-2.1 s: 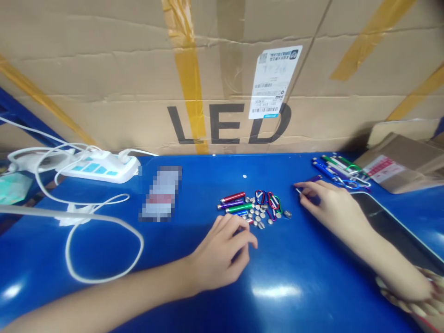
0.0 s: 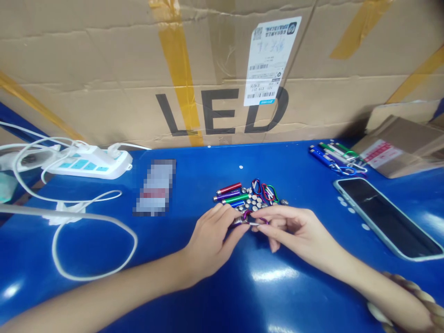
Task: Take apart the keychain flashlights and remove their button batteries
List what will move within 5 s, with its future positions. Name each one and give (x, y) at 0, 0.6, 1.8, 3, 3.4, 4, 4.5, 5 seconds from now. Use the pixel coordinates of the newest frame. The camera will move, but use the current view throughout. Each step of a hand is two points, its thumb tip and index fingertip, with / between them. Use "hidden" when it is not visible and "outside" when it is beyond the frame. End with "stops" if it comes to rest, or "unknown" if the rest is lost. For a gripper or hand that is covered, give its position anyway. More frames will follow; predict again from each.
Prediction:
purple flashlight body: hidden hidden (245, 224) (244, 226) (247, 226) (234, 210) (246, 205) (244, 208)
purple carabiner clip: (253, 221) (251, 233) (262, 210) hidden hidden hidden hidden hidden
left hand: (244, 220)/(242, 227) (246, 223)/(246, 231) (250, 229)/(254, 218) (249, 228)/(250, 219) (250, 230)/(248, 221) (236, 211)/(241, 203) (234, 212)/(249, 204) (238, 226)/(249, 225)
right hand: (257, 227)/(247, 217) (256, 240)/(240, 224) (266, 215)/(256, 211) (257, 217)/(253, 218) (258, 218)/(255, 221) (266, 203)/(262, 203) stops

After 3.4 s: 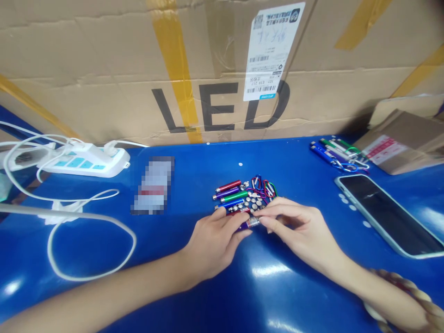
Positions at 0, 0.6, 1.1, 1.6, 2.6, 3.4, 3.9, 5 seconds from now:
purple flashlight body: (246, 224) (233, 209) (245, 203) (244, 206) (239, 208) stops
red flashlight body: (243, 212) (243, 212) (243, 212) (243, 212) (243, 212) (231, 223) (238, 216) (233, 214)
left hand: (249, 228)/(248, 219) (236, 209)/(241, 202) (233, 210)/(249, 202) (237, 224)/(249, 223) (246, 249)/(255, 260) (246, 253)/(237, 266) (247, 238)/(240, 254) (253, 327)/(226, 318)
right hand: (257, 217)/(254, 220) (266, 201)/(262, 201) (266, 202)/(261, 200) (267, 202)/(259, 201) (264, 205)/(257, 199) (283, 187)/(306, 211) (281, 188)/(306, 211) (274, 195)/(296, 209)

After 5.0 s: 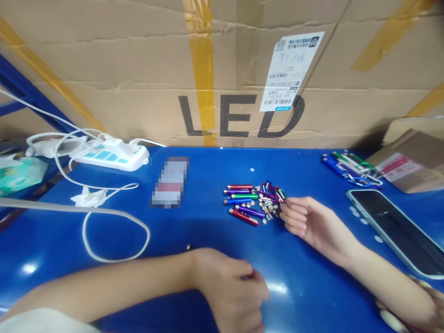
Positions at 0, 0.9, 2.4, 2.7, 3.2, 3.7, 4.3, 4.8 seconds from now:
blue flashlight body: (332, 165) (332, 165) (332, 165) (330, 167) (321, 172) (319, 170) (309, 172) (259, 220)
left hand: (262, 319)/(236, 310) outside/(276, 316) (253, 241)/(235, 267) (259, 249)/(235, 272) (264, 254)/(238, 279) (263, 251)/(238, 277) (262, 251)/(234, 270) (265, 223)/(251, 207)
right hand: (287, 199)/(308, 214) (199, 258)/(195, 262) (340, 177)/(341, 172) (338, 179)/(334, 172) (334, 174)/(327, 169) (348, 171)/(339, 164) (317, 179)/(318, 180) (274, 213)/(266, 213)

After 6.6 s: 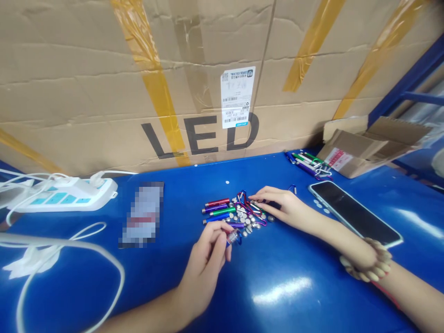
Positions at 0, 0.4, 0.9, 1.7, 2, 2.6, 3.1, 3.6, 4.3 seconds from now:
blue flashlight body: (230, 238) (230, 235) (227, 234) (237, 256) stops
blue carabiner clip: (238, 237) hidden hidden (239, 242) (241, 241) (245, 238) (238, 247) (242, 241) (244, 250)
left hand: (227, 229)/(232, 234) (224, 230)/(229, 231) (226, 236)/(233, 222) (234, 244)/(241, 247) (228, 240)/(241, 243) (236, 246)/(245, 254) (232, 245)/(239, 256) (231, 240)/(236, 260) (232, 247)/(235, 268)
right hand: (259, 202)/(249, 199) (280, 192)/(283, 184) (262, 203)/(262, 203) (243, 245)/(237, 238) (244, 246)/(235, 236) (248, 239)/(236, 239) (247, 248)/(237, 246) (246, 250)/(234, 234) (243, 254)/(239, 257)

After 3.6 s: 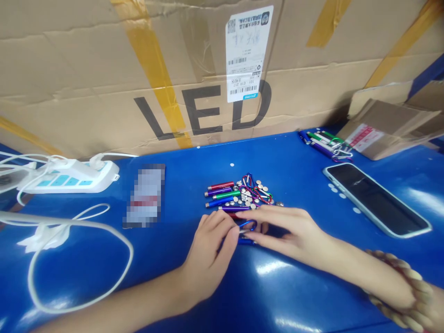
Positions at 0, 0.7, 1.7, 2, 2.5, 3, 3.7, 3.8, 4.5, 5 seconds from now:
left hand: (234, 225)/(239, 244) (235, 232)/(237, 251) (233, 225)/(242, 215) (236, 227)/(244, 215) (240, 229)/(246, 218) (241, 229)/(239, 227) (239, 224)/(248, 221) (237, 223)/(247, 220) (237, 223)/(246, 215) (230, 221)/(233, 223)
right hand: (250, 235)/(238, 219) (246, 239)/(242, 241) (247, 229)/(241, 224) (246, 230)/(247, 226) (249, 225)/(245, 225) (249, 227)/(247, 228) (253, 229)/(260, 228) (253, 226)/(258, 226) (250, 221)/(247, 219) (250, 227)/(242, 226)

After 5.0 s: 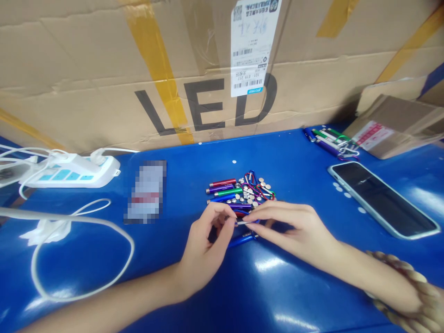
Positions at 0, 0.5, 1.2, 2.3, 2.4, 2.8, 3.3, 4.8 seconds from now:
left hand: (232, 218)/(234, 221) (235, 227)/(241, 231) (235, 229)/(242, 235) (243, 231)/(245, 238) (244, 231)/(246, 238) (237, 226)/(237, 226) (240, 232)/(228, 238) (240, 248)/(246, 238)
right hand: (252, 225)/(245, 224) (251, 234)/(242, 222) (252, 236)/(246, 226) (251, 234)/(246, 225) (252, 234)/(246, 226) (252, 225)/(245, 222) (250, 227)/(244, 221) (261, 216)/(245, 214)

